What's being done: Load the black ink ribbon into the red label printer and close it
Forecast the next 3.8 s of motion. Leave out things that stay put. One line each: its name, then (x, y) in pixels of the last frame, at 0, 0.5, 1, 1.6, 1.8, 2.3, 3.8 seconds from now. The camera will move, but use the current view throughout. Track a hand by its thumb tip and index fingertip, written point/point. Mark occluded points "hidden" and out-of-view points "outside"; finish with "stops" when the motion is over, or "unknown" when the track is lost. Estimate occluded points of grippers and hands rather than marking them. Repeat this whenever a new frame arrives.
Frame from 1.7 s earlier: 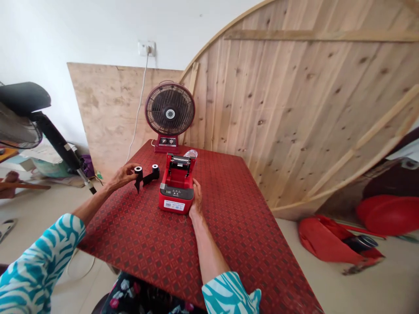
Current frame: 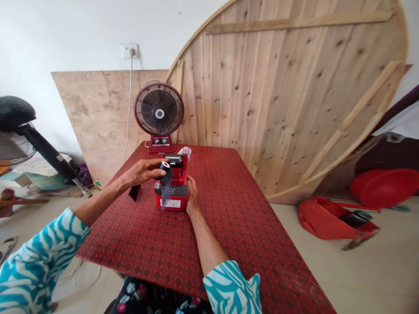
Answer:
black ribbon roll with white core: (165, 169) (177, 175) (174, 178) (173, 181) (175, 182) (176, 182) hidden
left hand: (164, 173)/(168, 165) (174, 174)/(177, 177) (171, 183)/(175, 179) (174, 175)/(175, 176) (169, 186)/(172, 184) (170, 182)/(171, 185) (171, 201)/(176, 200)
right hand: (189, 181)/(185, 176) (188, 180)/(185, 175) (188, 181)/(185, 176) (188, 181)/(185, 175) (188, 181)/(185, 176) (188, 181)/(185, 175) (189, 170)/(187, 172)

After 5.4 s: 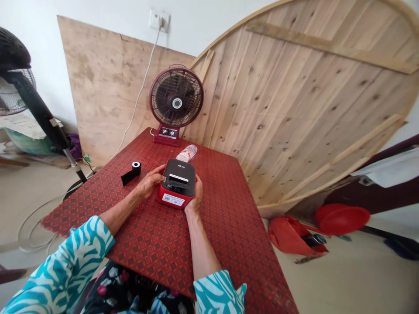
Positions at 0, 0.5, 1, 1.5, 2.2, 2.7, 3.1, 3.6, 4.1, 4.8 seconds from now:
black ribbon roll with white core: (136, 168) (136, 168) (136, 168) (136, 168) (136, 168) (136, 168) (136, 168) (136, 168) (152, 162) (176, 174)
black ribbon roll with white core: hidden hidden hidden (179, 174) (184, 172) (159, 154) (154, 161) stops
left hand: (164, 179)/(169, 165) (165, 180)/(169, 166) (164, 178)/(167, 163) (178, 175)/(179, 180) (176, 174)/(185, 173) (155, 157)/(160, 150) (151, 160)/(154, 156) (136, 167)/(137, 158) (152, 165)/(154, 159) (174, 176)/(178, 180)

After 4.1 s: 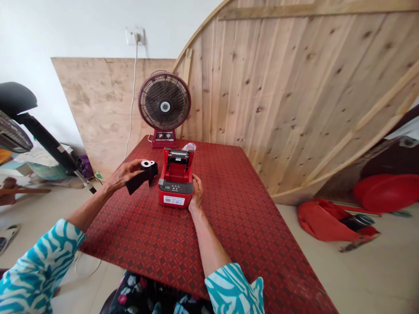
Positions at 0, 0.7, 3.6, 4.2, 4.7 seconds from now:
black ribbon roll with white core: (147, 169) (175, 177) hidden hidden hidden
left hand: (147, 173)/(149, 166) (173, 179)/(178, 182) (167, 175)/(164, 166) (163, 184)/(165, 171) (162, 185)/(165, 172)

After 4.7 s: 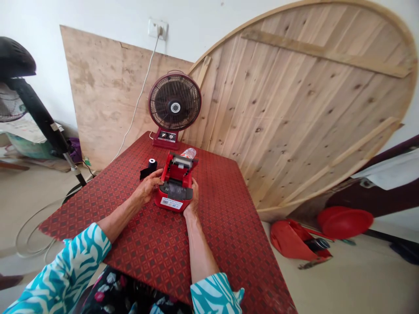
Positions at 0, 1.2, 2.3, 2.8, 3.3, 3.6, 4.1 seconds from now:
black ribbon roll with white core: (153, 165) (153, 165) (153, 165) (153, 165) (155, 156) (179, 173) (177, 175)

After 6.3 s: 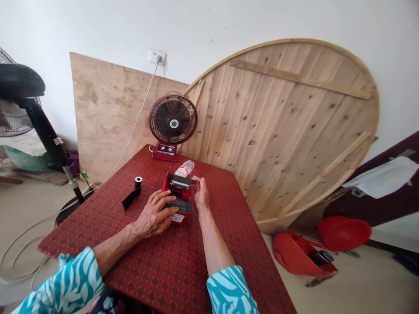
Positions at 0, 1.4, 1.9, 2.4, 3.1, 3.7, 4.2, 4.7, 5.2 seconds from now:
black ribbon roll with white core: hidden hidden hidden hidden (178, 190) (179, 191) (171, 180) (157, 174) (156, 177)
left hand: (170, 215)/(178, 210) (163, 196)/(168, 180) (163, 195)/(166, 181) (164, 196)/(167, 182) (178, 194)/(179, 196) (176, 196)/(179, 196) (166, 183)/(172, 174) (155, 174)/(157, 170) (156, 176)/(155, 169)

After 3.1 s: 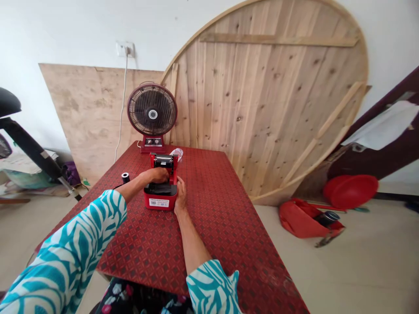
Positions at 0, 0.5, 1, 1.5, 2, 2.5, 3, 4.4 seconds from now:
black ribbon roll with white core: (126, 178) (126, 178) (126, 178) (126, 178) (126, 178) (124, 180) (151, 172) hidden
black ribbon roll with white core: (163, 179) (164, 179) (149, 169) (143, 168) stops
left hand: (166, 183)/(166, 184) (163, 185)/(166, 184) (148, 174)/(154, 165) (143, 168)/(145, 164) (145, 170)/(144, 164) (129, 182)/(131, 178) (154, 176)/(156, 167) (163, 191)/(164, 184)

